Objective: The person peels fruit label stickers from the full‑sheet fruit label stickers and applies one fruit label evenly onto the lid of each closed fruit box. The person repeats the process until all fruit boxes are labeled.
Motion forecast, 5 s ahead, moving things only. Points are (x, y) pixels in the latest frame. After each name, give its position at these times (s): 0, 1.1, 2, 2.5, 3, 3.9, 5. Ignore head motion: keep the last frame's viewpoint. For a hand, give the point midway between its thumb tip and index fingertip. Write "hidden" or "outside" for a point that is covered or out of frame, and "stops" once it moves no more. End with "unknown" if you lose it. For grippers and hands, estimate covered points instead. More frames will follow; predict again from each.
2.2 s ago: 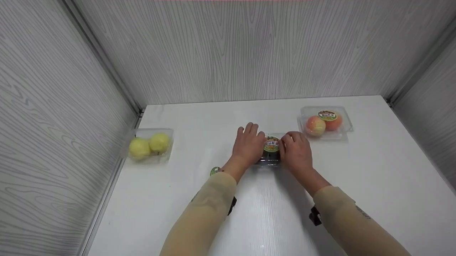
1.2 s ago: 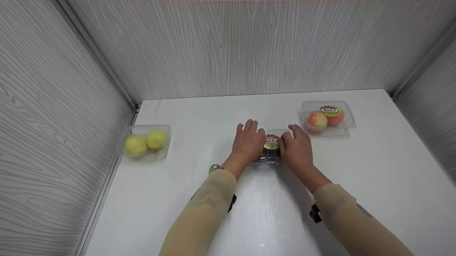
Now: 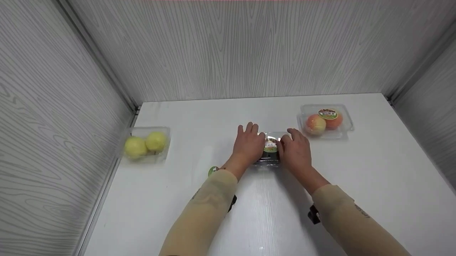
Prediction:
oval fruit label sticker: (271, 144) (271, 145) (269, 153) stops

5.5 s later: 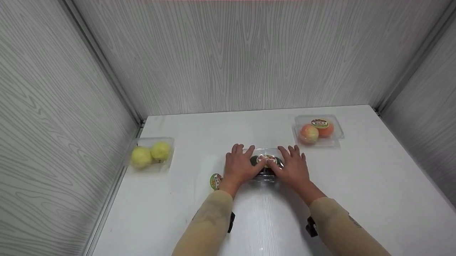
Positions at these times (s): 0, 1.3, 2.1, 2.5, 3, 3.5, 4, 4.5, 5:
left hand: (256, 149) (256, 151) (253, 149) (252, 146) (251, 153) (250, 165) (251, 166) (250, 163) (250, 159)
right hand: (271, 151) (271, 152) (274, 150) (274, 149) (278, 154) (280, 163) (279, 164) (279, 162) (279, 158)

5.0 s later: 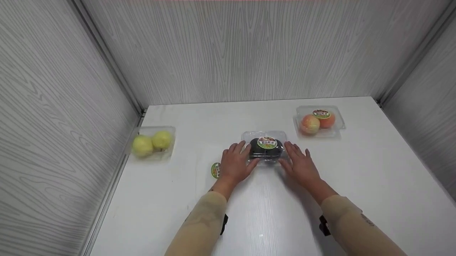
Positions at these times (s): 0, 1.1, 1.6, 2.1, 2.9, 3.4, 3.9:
oval fruit label sticker: (267, 143) (268, 131) (268, 127) (267, 124) (267, 119) stops
clear box of dark avocados: (265, 147) (265, 135) (265, 131) (265, 128) (266, 123) stops
left hand: (251, 148) (252, 136) (252, 131) (252, 129) (253, 124) stops
right hand: (280, 148) (279, 136) (279, 131) (279, 128) unknown

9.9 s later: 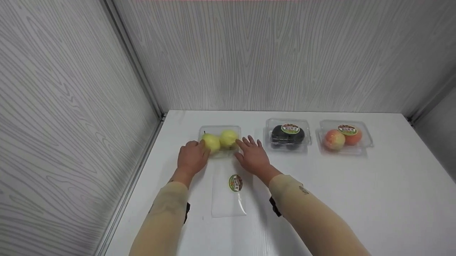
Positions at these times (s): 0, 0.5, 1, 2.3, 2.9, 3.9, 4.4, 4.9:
clear box of yellow pears: (220, 141) (231, 143) (238, 148) (249, 161) (256, 163) (272, 165) (277, 164) (282, 164)
clear sticker backing sheet with one label: (229, 186) (229, 186) (230, 196) (232, 213) (232, 216) stops
left hand: (203, 143) (214, 145) (220, 150) (231, 163) (237, 166) (254, 167) (260, 167) (265, 167)
right hand: (233, 143) (245, 146) (251, 151) (265, 165) (272, 168) (289, 170) (295, 170) (300, 170)

